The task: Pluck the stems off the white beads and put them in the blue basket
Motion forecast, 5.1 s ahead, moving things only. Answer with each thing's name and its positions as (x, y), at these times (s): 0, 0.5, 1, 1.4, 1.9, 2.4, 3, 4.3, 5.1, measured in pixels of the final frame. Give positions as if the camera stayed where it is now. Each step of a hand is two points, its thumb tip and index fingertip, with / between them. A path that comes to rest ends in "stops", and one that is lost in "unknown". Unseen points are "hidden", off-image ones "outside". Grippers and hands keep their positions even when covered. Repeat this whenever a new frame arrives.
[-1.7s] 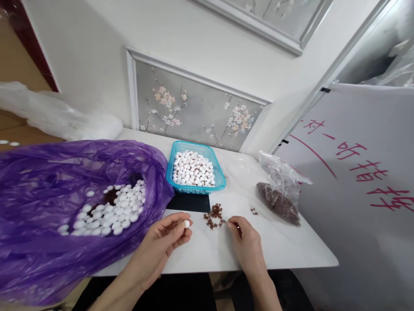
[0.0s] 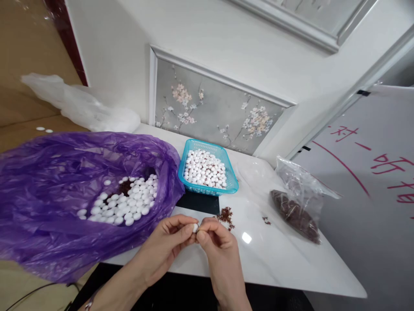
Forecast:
white bead: (195, 227) (196, 228) (193, 223) (191, 227) (204, 167) (210, 185) (213, 162) hidden hidden
small brown stem: (198, 230) (195, 228) (191, 227) (195, 219) (200, 207) (206, 192) hidden hidden hidden
left hand: (195, 226)/(197, 225) (197, 229)/(197, 226) (192, 224)/(195, 221) (195, 230)/(195, 227) (208, 168)/(207, 162) (209, 189)/(214, 177) (216, 174)/(213, 158) (197, 229)/(192, 226) (196, 225)/(198, 219)
right hand: (197, 231)/(198, 237) (195, 231)/(199, 234) (204, 229)/(201, 234) (198, 236)/(195, 243) (192, 241)/(188, 248) (190, 239)/(187, 245) (189, 240)/(185, 246) (239, 224)/(234, 222) (213, 234)/(210, 233)

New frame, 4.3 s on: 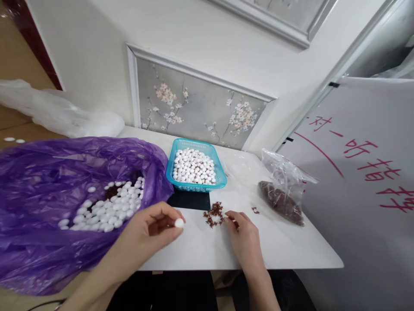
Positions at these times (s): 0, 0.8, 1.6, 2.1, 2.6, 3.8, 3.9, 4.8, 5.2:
white bead: (179, 224) (184, 223) (184, 227) (184, 228) (185, 230) hidden hidden hidden hidden
small brown stem: hidden (198, 231) (189, 231) (187, 231) hidden hidden hidden hidden hidden
left hand: (183, 227)/(179, 225) (184, 223)/(186, 217) (184, 225)/(187, 222) (185, 226)/(187, 226) (187, 232)/(187, 231) (194, 176)/(190, 165) unknown
right hand: (229, 218)/(224, 217) (200, 230)/(197, 230) (197, 231)/(196, 231) (190, 229)/(189, 238) (190, 231)/(189, 239) (218, 222)/(217, 220) (218, 223)/(216, 222) (218, 226)/(216, 223) (218, 226)/(219, 227)

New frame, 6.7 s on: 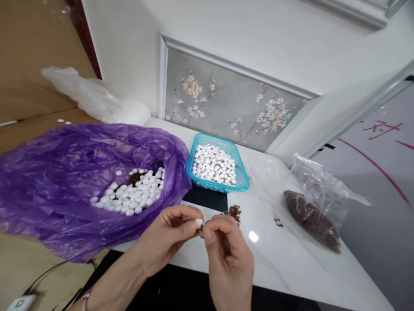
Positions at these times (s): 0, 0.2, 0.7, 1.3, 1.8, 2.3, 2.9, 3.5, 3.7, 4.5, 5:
white bead: (199, 222) (199, 224) (202, 220) (210, 196) hidden hidden hidden hidden hidden hidden hidden
white bead: hidden hidden hidden hidden hidden hidden (193, 212) (199, 217) (199, 218) (200, 221) (200, 221)
small brown stem: hidden hidden hidden hidden hidden hidden (209, 228) (205, 221) stops
left hand: (199, 226)/(198, 219) (199, 228)/(198, 220) (202, 222)/(205, 218) (213, 198)/(217, 194) (198, 170)/(201, 152) (145, 175)/(156, 173) (196, 210)/(199, 209) (200, 216)/(202, 213) (201, 217)/(203, 215) (203, 223)/(201, 216) (202, 224)/(200, 218)
right hand: (207, 230)/(205, 235) (206, 228)/(204, 235) (214, 220)/(217, 215) (249, 224)/(245, 221) (240, 228)/(234, 229) (233, 222)/(229, 225) (214, 227)/(211, 233) (211, 222)/(207, 230) (209, 223)/(206, 232) stops

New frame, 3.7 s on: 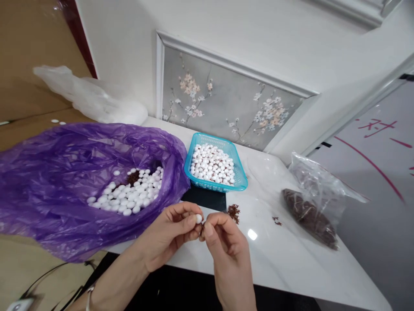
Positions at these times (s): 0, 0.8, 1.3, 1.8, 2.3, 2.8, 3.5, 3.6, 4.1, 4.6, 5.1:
white bead: hidden hidden hidden hidden hidden hidden hidden hidden hidden (187, 214) (197, 218)
small brown stem: hidden hidden hidden hidden hidden hidden hidden hidden hidden (205, 229) (203, 220)
left hand: (200, 218)/(201, 215) (202, 224)/(199, 217) (201, 224)/(198, 219) (202, 225)/(198, 221) (196, 223)/(202, 216) (202, 217)/(201, 214) (218, 163)/(205, 142) (202, 171)/(201, 155) (141, 191)/(148, 190) (188, 214)/(192, 208) (197, 213)/(199, 220)
right hand: (208, 224)/(204, 232) (208, 224)/(204, 233) (206, 224)/(203, 232) (204, 219)/(207, 223) (223, 220)/(219, 213) (252, 223)/(249, 219) (239, 229)/(232, 232) (242, 229)/(236, 231) (226, 228)/(223, 229) (209, 225)/(204, 233) (207, 222)/(202, 230)

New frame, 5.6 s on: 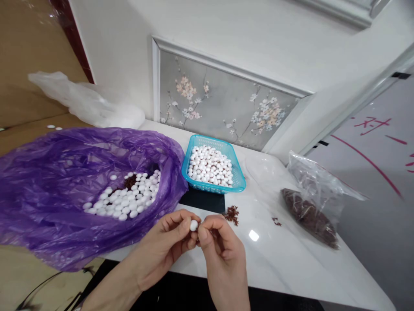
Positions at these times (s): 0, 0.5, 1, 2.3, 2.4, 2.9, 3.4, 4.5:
small brown stem: hidden hidden hidden hidden hidden hidden (219, 222) (199, 231)
left hand: (194, 220)/(197, 227) (195, 225)/(199, 230) (198, 220)/(202, 219) (176, 174)/(182, 162) (154, 176)/(161, 169) (145, 182)/(153, 184) unknown
right hand: (203, 227)/(198, 238) (202, 226)/(202, 230) (211, 221)/(210, 221) (231, 230)/(226, 231) (231, 230)/(225, 226) (233, 224)/(228, 223) (224, 226)/(220, 225) (203, 233)/(200, 241)

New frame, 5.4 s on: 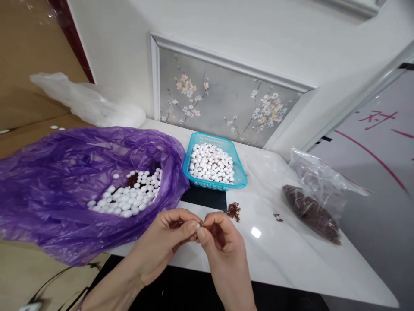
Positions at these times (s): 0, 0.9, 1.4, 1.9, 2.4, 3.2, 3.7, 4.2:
white bead: (197, 225) (190, 213) hidden hidden hidden hidden hidden hidden
white bead: hidden hidden hidden hidden (188, 220) (195, 225) (196, 226) (193, 222)
small brown stem: hidden hidden hidden hidden (202, 231) (199, 225) (196, 226) (193, 226)
left hand: (200, 223)/(200, 224) (195, 216)/(196, 212) unknown
right hand: (199, 227)/(202, 230) (210, 225)/(204, 218) (204, 227)/(198, 226) (205, 228)/(199, 224) (207, 229)/(202, 237) (203, 228)/(199, 238) (199, 227)/(203, 228) (218, 223)/(217, 222)

